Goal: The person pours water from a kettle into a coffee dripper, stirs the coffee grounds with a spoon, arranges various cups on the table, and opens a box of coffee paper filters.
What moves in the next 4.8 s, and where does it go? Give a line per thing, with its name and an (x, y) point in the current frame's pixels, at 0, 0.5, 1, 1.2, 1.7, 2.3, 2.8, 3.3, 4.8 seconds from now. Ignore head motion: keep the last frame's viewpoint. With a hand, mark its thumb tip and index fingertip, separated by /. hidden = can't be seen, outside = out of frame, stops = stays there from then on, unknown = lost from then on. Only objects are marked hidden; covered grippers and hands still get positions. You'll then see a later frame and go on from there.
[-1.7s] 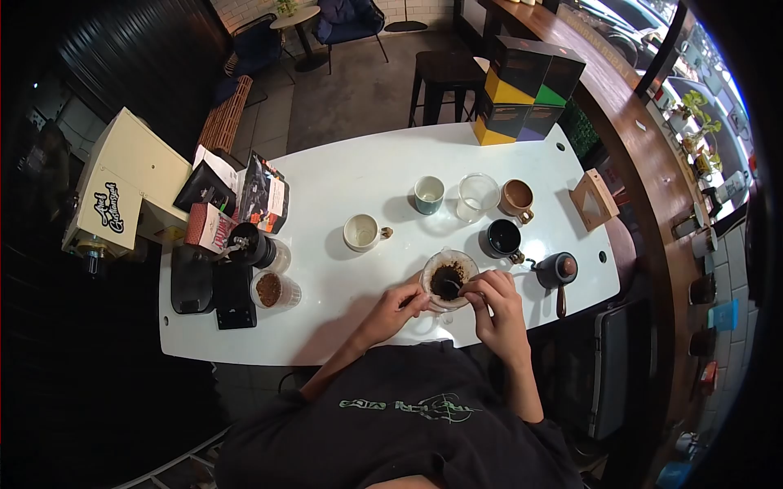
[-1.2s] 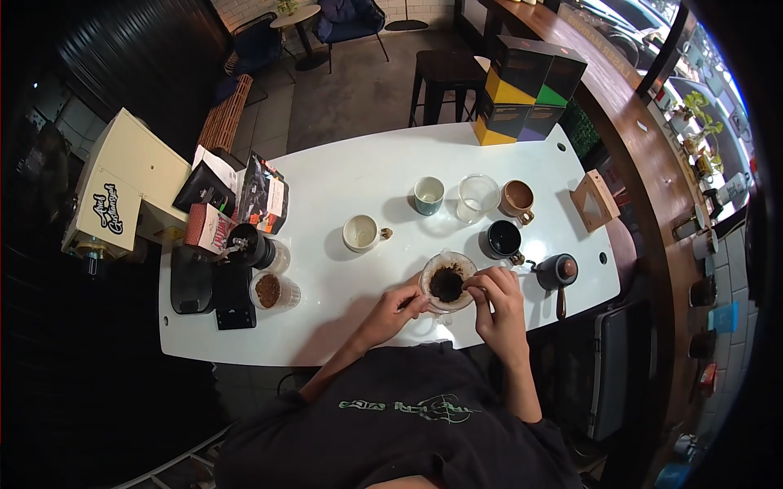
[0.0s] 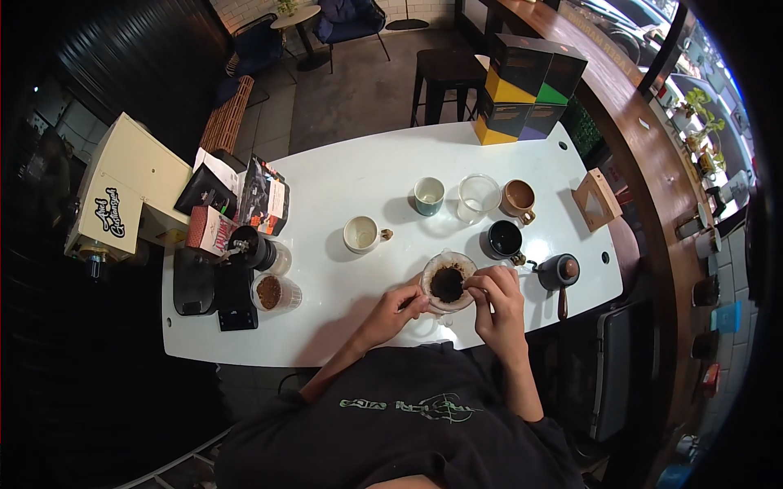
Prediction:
right hand: (470, 289)/(471, 287) (463, 295)/(462, 293) (465, 293)/(464, 290) (464, 295)/(461, 292) (465, 294)/(463, 289) (468, 292)/(464, 289) (465, 295)/(461, 290) (476, 287)/(470, 286) (490, 261)/(482, 260)

